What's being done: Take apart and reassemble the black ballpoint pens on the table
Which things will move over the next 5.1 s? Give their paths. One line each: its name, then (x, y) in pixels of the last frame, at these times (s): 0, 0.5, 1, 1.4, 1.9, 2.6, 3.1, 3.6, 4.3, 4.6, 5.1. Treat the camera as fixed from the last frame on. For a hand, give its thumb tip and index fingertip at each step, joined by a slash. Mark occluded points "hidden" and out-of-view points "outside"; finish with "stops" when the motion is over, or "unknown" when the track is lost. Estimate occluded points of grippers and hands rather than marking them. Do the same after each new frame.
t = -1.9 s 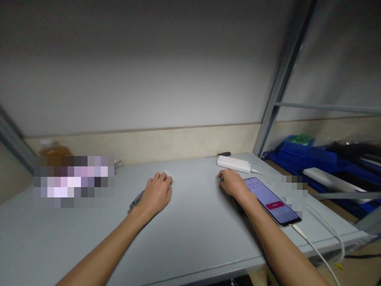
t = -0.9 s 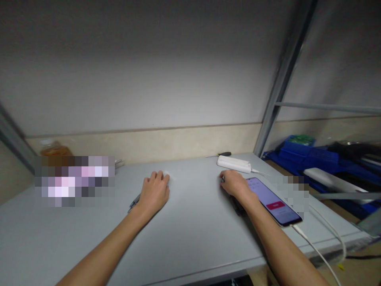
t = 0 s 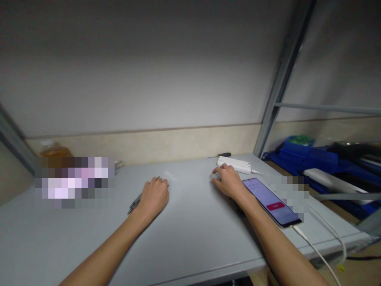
black and grey ballpoint pen: hidden (190, 194) (184, 189) (191, 180) (189, 185) (189, 185) (189, 183) (188, 182) (189, 177) (189, 179) (189, 181)
left hand: (165, 187)/(165, 188) (189, 194)/(191, 197) (190, 196)/(195, 191) (180, 183)/(182, 181) (178, 184)/(178, 189) (178, 184)/(179, 188) (179, 185)/(179, 186) (178, 183)/(176, 190) (176, 180)/(178, 180) (176, 180)/(178, 184) (176, 180)/(178, 186)
right hand: (214, 179)/(213, 173) (196, 188)/(198, 190) (191, 194)/(197, 201) (200, 180)/(201, 187) (201, 187)/(202, 194) (198, 184)/(202, 196) (198, 183)/(202, 194) (194, 182)/(198, 190) (198, 176)/(195, 177) (198, 178)/(198, 177) (197, 179)/(199, 185)

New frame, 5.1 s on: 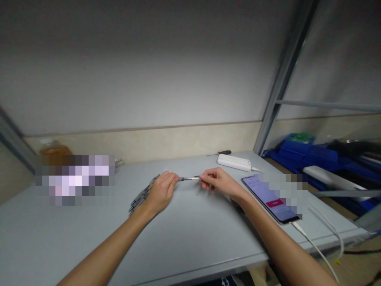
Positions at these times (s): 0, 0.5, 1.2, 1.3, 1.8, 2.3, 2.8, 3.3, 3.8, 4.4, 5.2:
black and grey ballpoint pen: (190, 179) (191, 178) (193, 171) (194, 172) (192, 170) (189, 167) (189, 167) (184, 167) (183, 168) (194, 173) (193, 174)
left hand: (177, 178)/(179, 184) (177, 178)/(178, 186) (179, 179)/(177, 173) (178, 178)/(177, 176) (171, 171)/(171, 179) (167, 168)/(168, 177) (167, 169)/(168, 176) (167, 169)/(168, 177) (170, 170)/(170, 179) (175, 175)/(175, 183) (177, 176)/(174, 175)
right hand: (198, 177)/(200, 183) (199, 179)/(199, 177) (205, 173)/(204, 169) (205, 172)/(204, 168) (207, 170)/(206, 166) (211, 166)/(211, 162) (211, 167)/(209, 163) (209, 168)/(208, 165) (208, 169)/(208, 165) (204, 175)/(202, 170) (203, 175)/(203, 176)

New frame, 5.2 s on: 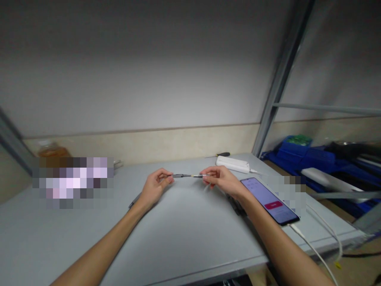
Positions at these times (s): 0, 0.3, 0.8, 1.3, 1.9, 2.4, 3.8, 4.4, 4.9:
black and grey ballpoint pen: (191, 176) (190, 173) (189, 173) (189, 174) (188, 175) (190, 174) (220, 185) stops
left hand: (175, 178)/(172, 177) (175, 177)/(172, 176) (175, 177)/(172, 177) (175, 177)/(173, 178) (174, 175)/(171, 178) (176, 177)/(173, 177) (183, 188)/(182, 193) stops
right hand: (201, 177)/(201, 178) (201, 171)/(200, 174) (202, 171)/(200, 173) (201, 173)/(200, 172) (197, 178)/(197, 176) (201, 170)/(206, 181) (215, 157)/(216, 155) (218, 155)/(219, 153) (217, 156)/(218, 153)

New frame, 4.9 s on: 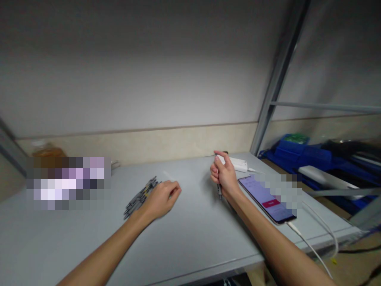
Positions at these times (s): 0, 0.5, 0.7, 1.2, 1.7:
black and grey ballpoint pen: (218, 183) (218, 183) (216, 179) (209, 173) (214, 179)
left hand: (180, 189)/(179, 195) (179, 189)/(179, 195) (178, 188)/(179, 191) stops
right hand: (214, 155)/(216, 152) (213, 156)/(213, 153) (211, 158)/(210, 152) (207, 175)/(206, 173) (212, 185)/(212, 174)

